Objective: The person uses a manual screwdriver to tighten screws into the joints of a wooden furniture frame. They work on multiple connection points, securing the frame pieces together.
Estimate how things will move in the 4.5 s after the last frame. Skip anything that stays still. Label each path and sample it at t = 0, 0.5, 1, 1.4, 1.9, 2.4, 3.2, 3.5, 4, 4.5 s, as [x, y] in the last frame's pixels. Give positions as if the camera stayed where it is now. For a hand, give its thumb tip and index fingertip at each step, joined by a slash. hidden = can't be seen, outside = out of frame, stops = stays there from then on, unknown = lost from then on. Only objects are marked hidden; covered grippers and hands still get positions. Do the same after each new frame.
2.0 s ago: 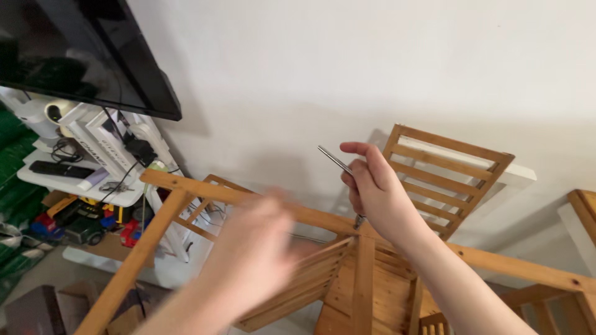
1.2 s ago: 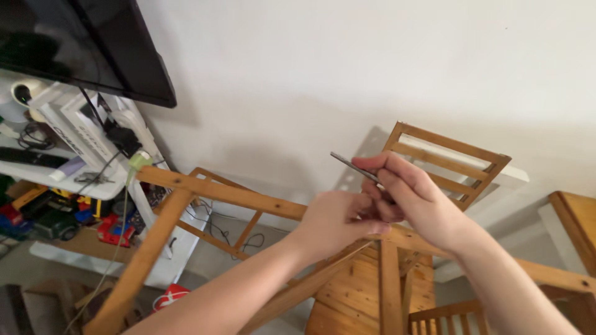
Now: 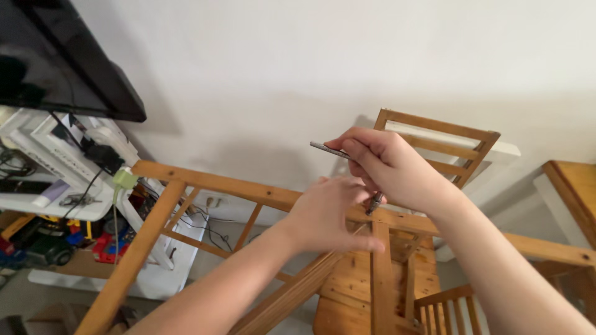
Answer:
L-shaped metal screwdriver: [350, 157] [349, 157] [345, 154] [357, 160] [358, 166] [327, 165] [394, 218] [405, 176] [400, 168] [407, 185]
left hand: [378, 250]/[375, 202] [338, 254]/[363, 200] [340, 254]/[364, 201] [340, 250]/[363, 202] [339, 246]/[355, 214] [342, 244]/[354, 224] [342, 242]/[359, 199] [346, 241]/[365, 192] [345, 249]/[362, 200] [339, 242]/[362, 196]
right hand: [348, 144]/[330, 153] [348, 146]/[328, 153] [348, 148]/[330, 152] [344, 173]/[322, 159] [355, 184]/[327, 170] [317, 173]/[332, 172] [404, 223]/[395, 227] [388, 216]/[397, 148] [421, 195]/[389, 185] [407, 195]/[408, 172]

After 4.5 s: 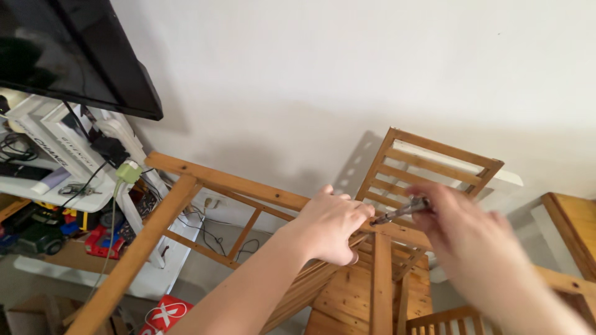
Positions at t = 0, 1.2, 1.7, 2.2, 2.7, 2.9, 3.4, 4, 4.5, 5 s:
L-shaped metal screwdriver: [414, 205] [404, 194] [395, 207] [392, 196] [404, 213] [400, 195] [410, 187] [398, 181] [382, 182] [396, 200]
left hand: [342, 255]/[367, 211] [356, 259]/[364, 218] [364, 121]/[380, 124] [417, 129]/[420, 123] [355, 180]/[347, 174] [345, 281]/[331, 216] [373, 263]/[361, 214] [364, 266]/[355, 217] [383, 229]/[362, 194] [368, 190]/[364, 184]
right hand: [415, 215]/[416, 192] [376, 207]/[396, 197] [372, 216]/[390, 212] [366, 206]/[397, 158] [405, 163]/[392, 168] [391, 163]/[386, 172] [406, 154]/[398, 162] [390, 157]/[390, 176] [378, 184]/[364, 188] [410, 169]/[386, 197]

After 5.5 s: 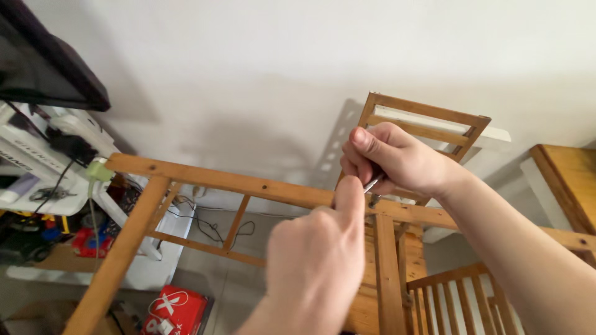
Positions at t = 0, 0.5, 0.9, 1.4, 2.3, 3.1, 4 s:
L-shaped metal screwdriver: [374, 181] [380, 185] [389, 178] [393, 162] [394, 161] [395, 159] [347, 147]
left hand: [343, 222]/[343, 202] [379, 221]/[365, 207] [388, 218]/[388, 220] [369, 192]/[366, 178] [381, 193]/[377, 185] [381, 199]/[375, 190] [382, 200]/[374, 192]
right hand: [358, 129]/[370, 176] [356, 118]/[345, 138] [371, 198]/[370, 165] [388, 191]/[379, 166] [388, 153]/[393, 156] [404, 139]/[459, 115] [329, 141]/[287, 125]

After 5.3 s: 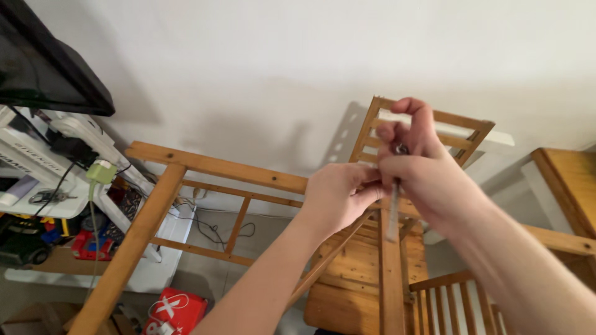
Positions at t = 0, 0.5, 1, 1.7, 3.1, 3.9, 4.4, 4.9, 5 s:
L-shaped metal screwdriver: [397, 181] [419, 160] [400, 178] [413, 156] [386, 140] [378, 154] [387, 163] [382, 200] [393, 207]
left hand: [395, 187]/[393, 182] [400, 191]/[395, 184] [393, 197]/[393, 190] [400, 191]/[396, 185] [400, 193]/[397, 191] [402, 200]/[389, 197] [362, 254]/[362, 184] [349, 248]/[340, 218] [350, 246]/[340, 236]
right hand: [384, 172]/[393, 113] [405, 177]/[383, 146] [411, 136]/[394, 153] [475, 130]/[471, 128] [410, 104]/[377, 130] [382, 133]/[358, 154] [373, 139]/[370, 145] [377, 149]/[399, 131] [376, 161]/[388, 133]

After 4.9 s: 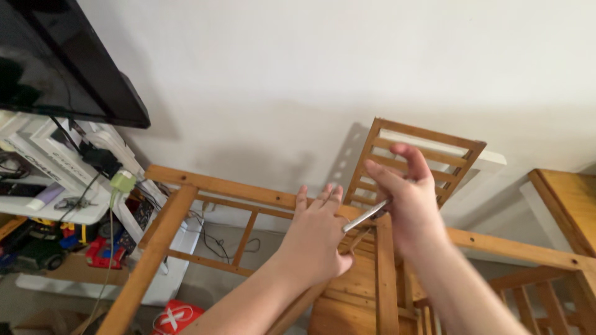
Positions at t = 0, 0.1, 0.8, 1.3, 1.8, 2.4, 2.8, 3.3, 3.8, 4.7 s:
L-shaped metal screwdriver: [374, 210] [384, 216] [415, 193] [412, 184] [424, 148] [423, 181] [425, 184] [403, 184] [388, 174] [377, 174]
left hand: [347, 256]/[339, 229] [348, 255]/[339, 245] [347, 252]/[341, 249] [347, 254]/[339, 252] [349, 256]/[335, 253] [350, 254]/[336, 255] [347, 253]/[332, 254] [343, 254]/[340, 212] [321, 256]/[335, 216] [374, 202]/[377, 200]
right hand: [370, 166]/[388, 150] [368, 176]/[379, 152] [390, 186]/[386, 172] [404, 214]/[418, 196] [415, 182]/[406, 170] [406, 205]/[420, 190] [405, 211]/[419, 191] [392, 165]/[390, 159] [374, 179]/[367, 175] [367, 177]/[391, 173]

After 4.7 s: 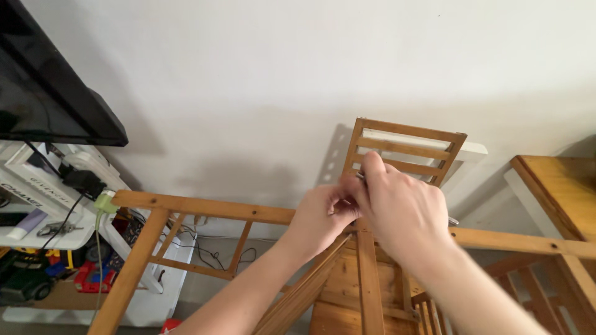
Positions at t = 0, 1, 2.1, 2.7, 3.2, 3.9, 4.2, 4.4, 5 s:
L-shaped metal screwdriver: [361, 178] [390, 180] [349, 152] [377, 181] [402, 206] [382, 179] [306, 181] [320, 200] [379, 190]
left hand: [361, 207]/[365, 205] [380, 208]/[381, 200] [366, 206]/[366, 202] [361, 210]/[357, 197] [376, 217]/[385, 208] [379, 217]/[376, 216] [377, 219]/[367, 182] [372, 214]/[366, 208] [365, 203]/[365, 197]
right hand: [351, 183]/[375, 176] [429, 152]/[464, 160] [334, 161]/[337, 154] [329, 208]/[321, 181] [407, 277]/[407, 275] [386, 145]/[379, 161] [347, 198]/[316, 173] [337, 205]/[335, 194] [387, 241]/[377, 254]

